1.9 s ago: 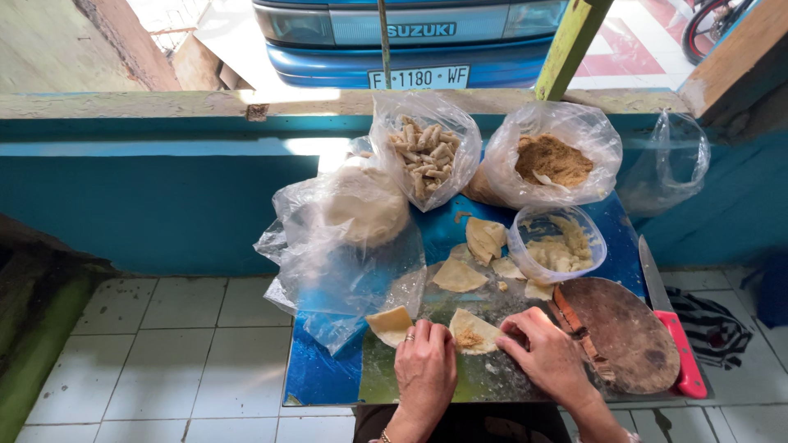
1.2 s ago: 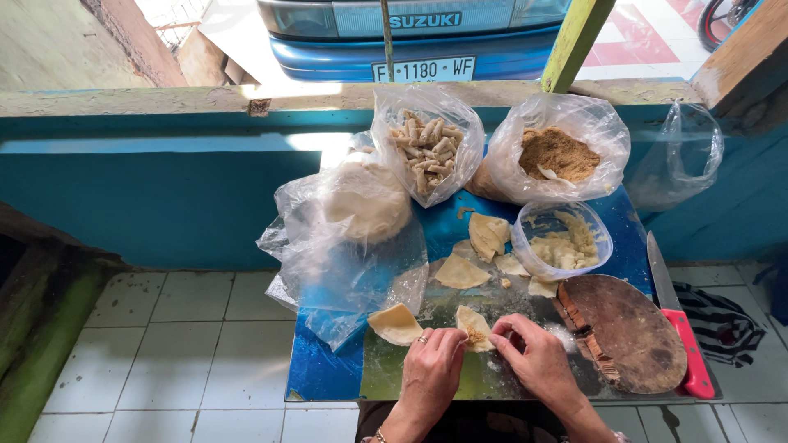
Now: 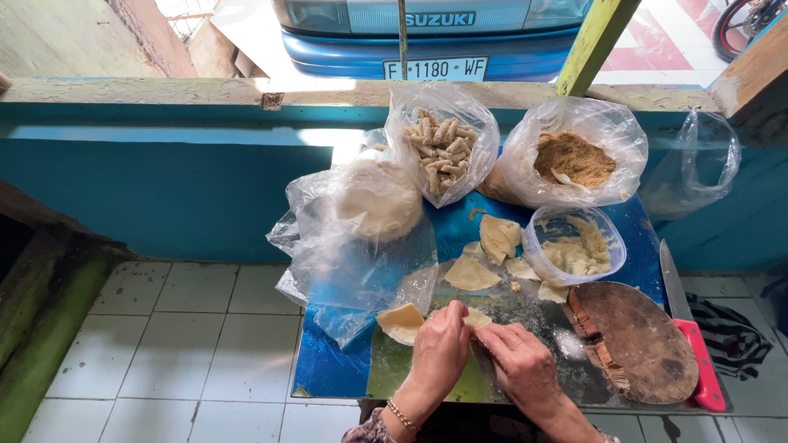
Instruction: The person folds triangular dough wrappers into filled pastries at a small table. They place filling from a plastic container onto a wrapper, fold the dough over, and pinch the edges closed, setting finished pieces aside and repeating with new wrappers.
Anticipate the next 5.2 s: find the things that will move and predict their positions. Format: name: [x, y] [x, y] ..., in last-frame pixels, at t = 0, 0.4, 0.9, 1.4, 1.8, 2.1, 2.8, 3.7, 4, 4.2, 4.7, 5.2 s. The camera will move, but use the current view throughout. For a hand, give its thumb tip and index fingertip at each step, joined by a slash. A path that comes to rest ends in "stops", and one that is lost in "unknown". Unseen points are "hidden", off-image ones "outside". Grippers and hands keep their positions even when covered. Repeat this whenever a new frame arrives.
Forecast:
stack of triangular dough wrappers: [400, 322] [400, 322] [400, 322] [400, 322] [400, 322] [400, 322] [416, 322] [453, 338] [453, 330] [457, 333] [447, 338] [429, 339]
triangular dough wrapper: hidden hidden hidden hidden hidden hidden hidden hidden hidden hidden [494, 321] [469, 315]
left hand: [466, 327]/[463, 316] [469, 326]/[465, 327] [468, 324]/[469, 322] [464, 320]/[465, 308] [463, 316]/[465, 307] [466, 306]/[462, 309] [403, 320]/[396, 310] [447, 341]/[446, 336] [456, 339]/[456, 333] [458, 341]/[459, 333] [430, 348]/[432, 341] [425, 347]/[427, 342]
right hand: [487, 346]/[479, 331] [479, 322]/[481, 319] [481, 317]/[483, 310] [482, 320]/[480, 311] [490, 324]/[478, 296] [480, 320]/[475, 297] [463, 153]/[458, 120] [462, 320]/[460, 304] [464, 342]/[464, 329] [479, 334]/[475, 329] [524, 310]/[513, 305] [480, 337]/[468, 310]

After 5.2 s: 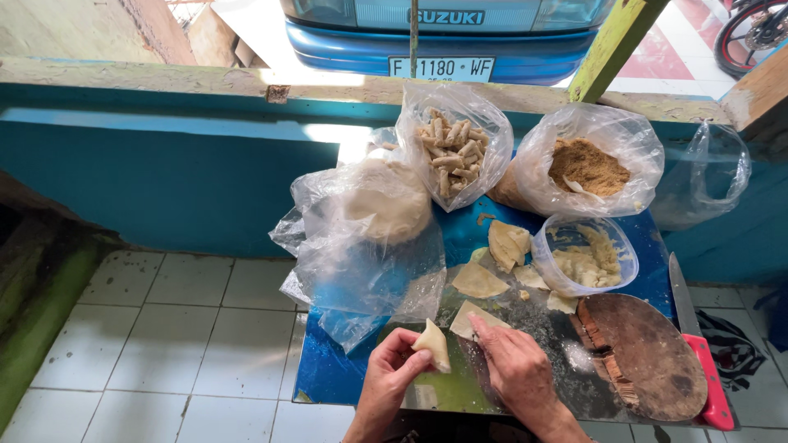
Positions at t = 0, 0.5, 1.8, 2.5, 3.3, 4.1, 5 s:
stack of triangular dough wrappers: [432, 345] [464, 362] [464, 367] [470, 368] [428, 357] [481, 367] [492, 365]
triangular dough wrapper: hidden hidden hidden [485, 373] [480, 342] stops
left hand: [427, 353]/[429, 347] [460, 368]/[457, 357] [461, 377]/[461, 368] [461, 381]/[459, 372] [421, 366]/[421, 364] [473, 384]/[463, 384] [471, 380]/[468, 375]
right hand: [483, 344]/[473, 316] [477, 364]/[474, 354] [473, 378]/[476, 360] [502, 365]/[480, 359] [478, 373]/[475, 352] [491, 369]/[498, 360] [590, 297]/[585, 260]

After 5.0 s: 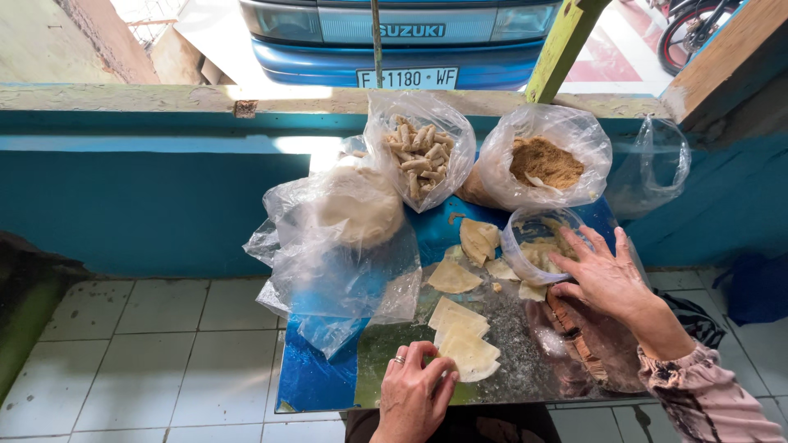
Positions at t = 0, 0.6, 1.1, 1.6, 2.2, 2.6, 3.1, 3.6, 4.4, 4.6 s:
right hand: [560, 286]/[553, 251] [558, 283]/[558, 266] [547, 284]/[545, 278] [545, 281]/[537, 259] [495, 338]/[458, 322] [484, 299]/[453, 291] [471, 340]/[471, 331] [505, 347]/[479, 324] [489, 349]/[457, 327] [494, 343]/[459, 322]

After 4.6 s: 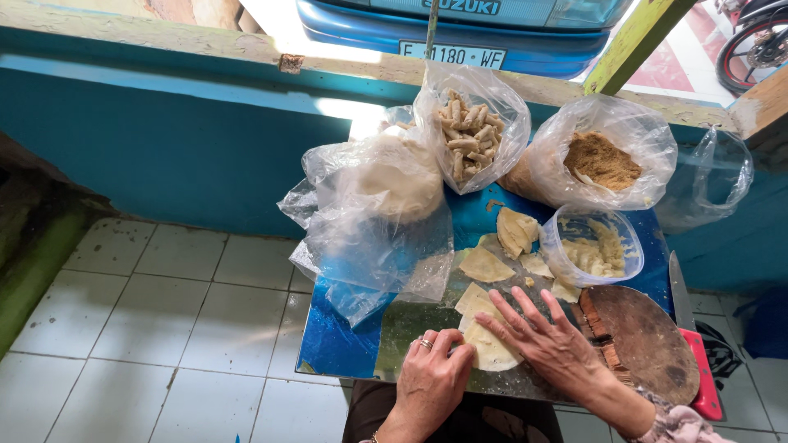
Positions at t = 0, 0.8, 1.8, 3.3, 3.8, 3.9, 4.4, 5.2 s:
triangular dough wrapper: [485, 266] [485, 266] [485, 266] [489, 263] [497, 261] [507, 265] [499, 359] [493, 363]
left hand: [467, 360]/[467, 359] [468, 360]/[468, 351] [459, 359]/[463, 350] [465, 262]/[460, 252] [479, 254]/[472, 250] [487, 259]/[482, 253] [482, 354]/[472, 338] [464, 353]/[465, 349]
right hand: [512, 339]/[480, 313] [527, 274]/[492, 253] [513, 360]/[484, 334] [508, 271]/[499, 246] [503, 274]/[505, 247] [506, 273]/[525, 235] [497, 355]/[508, 318] [494, 368]/[494, 325]

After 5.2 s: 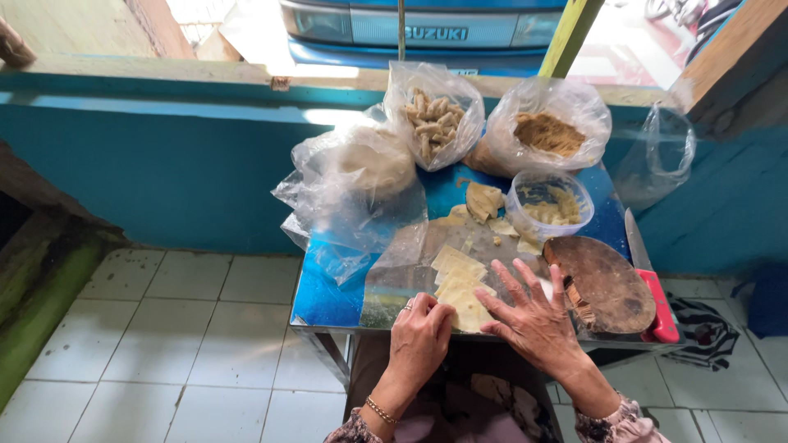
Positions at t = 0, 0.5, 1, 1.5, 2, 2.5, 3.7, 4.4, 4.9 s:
clear plastic container of paste: [549, 204] [549, 204] [544, 205] [547, 202] [583, 203] stops
small white plastic spoon: [542, 151] [542, 151] hidden hidden hidden [536, 152] [559, 142] [484, 311] [490, 304]
left hand: [448, 318]/[449, 314] [448, 318]/[450, 313] [452, 316]/[451, 315] [449, 315]/[449, 314] [449, 316]/[450, 314] [441, 326]/[444, 321] [439, 329]/[443, 325] [460, 324]/[463, 310] [459, 330]/[462, 321]
right hand: [478, 329]/[474, 289] [486, 308]/[488, 272] [529, 247]/[552, 216] [527, 220]/[515, 204] [556, 198]/[553, 179] [538, 153]/[546, 148] [577, 150]/[572, 152] [501, 308]/[501, 308] [510, 305]/[510, 304]

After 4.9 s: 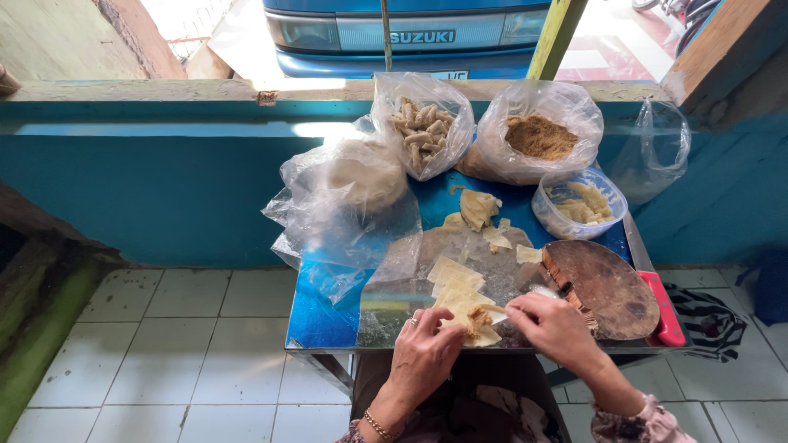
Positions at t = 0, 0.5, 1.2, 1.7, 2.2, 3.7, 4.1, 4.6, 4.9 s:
triangular dough wrapper: [478, 327] [478, 331] [470, 331] [470, 330] [469, 333] [487, 333] [506, 333] stops
small white plastic spoon: [490, 311] [556, 143] [544, 152] stops
left hand: [460, 340]/[462, 330] [471, 349]/[465, 335] [451, 330]/[442, 323] [454, 329]/[449, 328] [459, 341]/[459, 335] [448, 310]/[453, 306] [437, 297]/[444, 294] [506, 343]/[502, 342] [505, 342]/[502, 340]
right hand: [511, 310]/[510, 309] [573, 139]/[573, 137] [491, 343]/[498, 334] [485, 334]/[494, 324] [477, 349]/[476, 324] [502, 337]/[492, 325] [524, 350]/[517, 335] [511, 336]/[514, 330] [513, 337]/[516, 329]

